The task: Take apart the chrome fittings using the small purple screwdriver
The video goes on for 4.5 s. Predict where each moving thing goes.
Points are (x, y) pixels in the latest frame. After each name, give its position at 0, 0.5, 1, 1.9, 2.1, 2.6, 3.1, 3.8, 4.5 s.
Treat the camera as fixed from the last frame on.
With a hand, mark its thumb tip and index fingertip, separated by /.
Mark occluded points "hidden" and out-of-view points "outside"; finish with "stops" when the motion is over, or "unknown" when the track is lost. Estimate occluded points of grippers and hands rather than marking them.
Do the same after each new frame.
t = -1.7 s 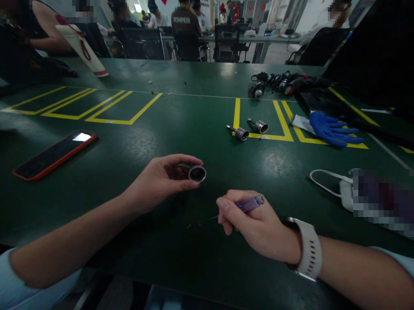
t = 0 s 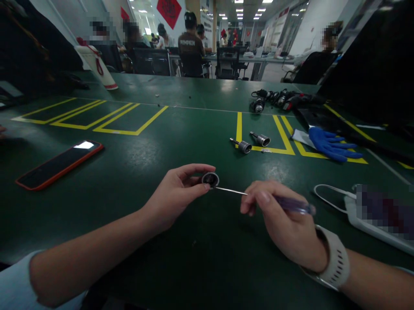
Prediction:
small purple screwdriver: (272, 201) (253, 232) (259, 238) (233, 251) (232, 251) (243, 239) (270, 222) (255, 236) (254, 235)
chrome socket fitting: (210, 180) (210, 187) (209, 185) (210, 186) (211, 186) (212, 185) (211, 182) (213, 189) (213, 189)
left hand: (214, 186)/(216, 170) (218, 191)/(218, 177) (216, 189)/(216, 178) (217, 189)/(216, 177) (218, 189)/(217, 177) (218, 189)/(218, 175) (215, 185)/(218, 171) (220, 191)/(222, 177) (218, 189)/(221, 177)
right hand: (255, 192)/(247, 209) (231, 224)/(225, 230) (231, 233)/(228, 246) (211, 260)/(216, 273) (210, 260)/(213, 274) (218, 239)/(231, 266) (246, 214)/(238, 227) (235, 225)/(226, 231) (234, 224)/(228, 231)

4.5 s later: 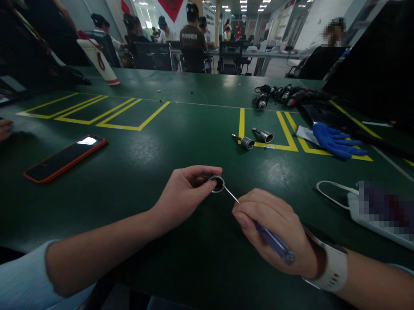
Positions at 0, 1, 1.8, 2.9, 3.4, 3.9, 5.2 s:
small purple screwdriver: (257, 226) (258, 218) (302, 175) (292, 139) (286, 149) (274, 183) (256, 212)
right hand: (237, 217)/(231, 223) (237, 212)/(229, 214) (275, 165)/(268, 176) (281, 134)/(279, 144) (277, 139)/(277, 151) (256, 178)/(252, 195) (232, 204)/(232, 213)

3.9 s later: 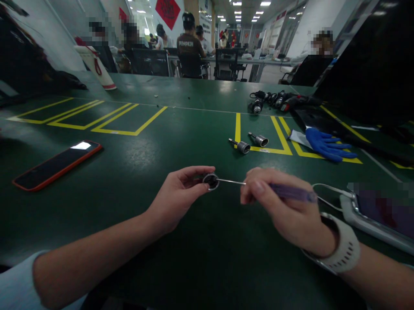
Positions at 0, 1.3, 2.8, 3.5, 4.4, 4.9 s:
small purple screwdriver: (268, 189) (252, 217) (241, 226) (250, 234) (230, 232) (232, 235)
chrome socket fitting: (211, 182) (213, 186) (209, 182) (205, 173) (246, 124) (258, 125)
left hand: (216, 185)/(216, 170) (212, 185)/(218, 175) (216, 187)/(215, 174) (210, 172)/(209, 162) (238, 128)/(241, 120) (247, 147)/(248, 140)
right hand: (251, 184)/(247, 200) (228, 210)/(229, 219) (221, 218)/(222, 224) (228, 224)/(226, 231) (214, 229)/(219, 227) (215, 233)/(220, 230)

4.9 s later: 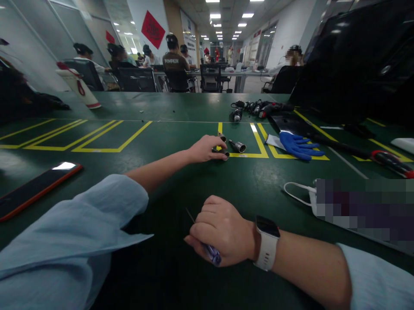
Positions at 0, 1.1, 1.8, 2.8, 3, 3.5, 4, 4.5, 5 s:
small purple screwdriver: (205, 243) (223, 193) (221, 195) (205, 229) (207, 226) (210, 210) (202, 243) (200, 255) (199, 251)
chrome socket fitting: (223, 153) hidden (172, 183) (180, 201) stops
left hand: (226, 156)/(227, 148) (176, 187)/(190, 194) (175, 196)/(175, 175) (181, 205)/(184, 191) (181, 205)/(184, 192) (182, 208)/(185, 194) stops
right hand: (187, 243)/(196, 239) (209, 190)/(207, 200) (207, 193)/(209, 207) (191, 231)/(186, 237) (193, 228)/(189, 235) (195, 211)/(192, 223) (189, 243)/(184, 244) (185, 252)/(185, 251) (185, 248)/(181, 249)

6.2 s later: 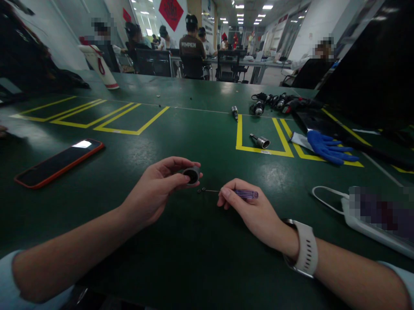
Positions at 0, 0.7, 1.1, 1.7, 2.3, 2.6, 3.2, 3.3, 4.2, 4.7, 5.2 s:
small purple screwdriver: (235, 193) (251, 194) (253, 196) (251, 187) (252, 190) (256, 186) (256, 195) (256, 194) (249, 228) (243, 242) (241, 244)
chrome socket fitting: (191, 176) (193, 180) (195, 182) (195, 183) (196, 183) (196, 183) (197, 184) (197, 184) (205, 191) (203, 197) (205, 198)
left hand: (195, 175)/(196, 166) (195, 180)/(199, 170) (196, 181)/(201, 172) (197, 182)/(201, 173) (199, 183)/(203, 174) (198, 183)/(202, 175) (199, 183)/(202, 175) (199, 184)/(203, 175) (210, 198)/(214, 180) (210, 201)/(212, 190) (210, 202)/(213, 190)
right hand: (222, 190)/(219, 199) (233, 185)/(241, 207) (230, 186)/(245, 210) (231, 188)/(237, 206) (230, 195)/(232, 208) (233, 187)/(232, 202) (242, 205)/(235, 209) (241, 204)/(235, 208) (223, 210)/(215, 210) (219, 220)/(207, 220) (219, 219)/(209, 221)

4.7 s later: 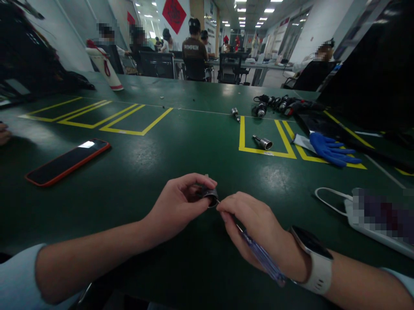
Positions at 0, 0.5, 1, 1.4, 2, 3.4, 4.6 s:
small purple screwdriver: (249, 240) (247, 242) (249, 220) (249, 218) (235, 197) (237, 208) (217, 230)
chrome socket fitting: (210, 196) (211, 197) (211, 196) (212, 195) (192, 169) (200, 181) (187, 163)
left hand: (216, 200)/(218, 189) (216, 201)/(218, 189) (216, 199)/(221, 186) (217, 199)/(220, 184) (197, 172)/(195, 160) (202, 186)/(205, 171) (192, 166)/(191, 156)
right hand: (225, 218)/(214, 218) (224, 218)/(215, 219) (225, 205)/(224, 204) (225, 204)/(225, 204) (218, 192)/(214, 197) (219, 200)/(209, 203) (206, 225)/(199, 226)

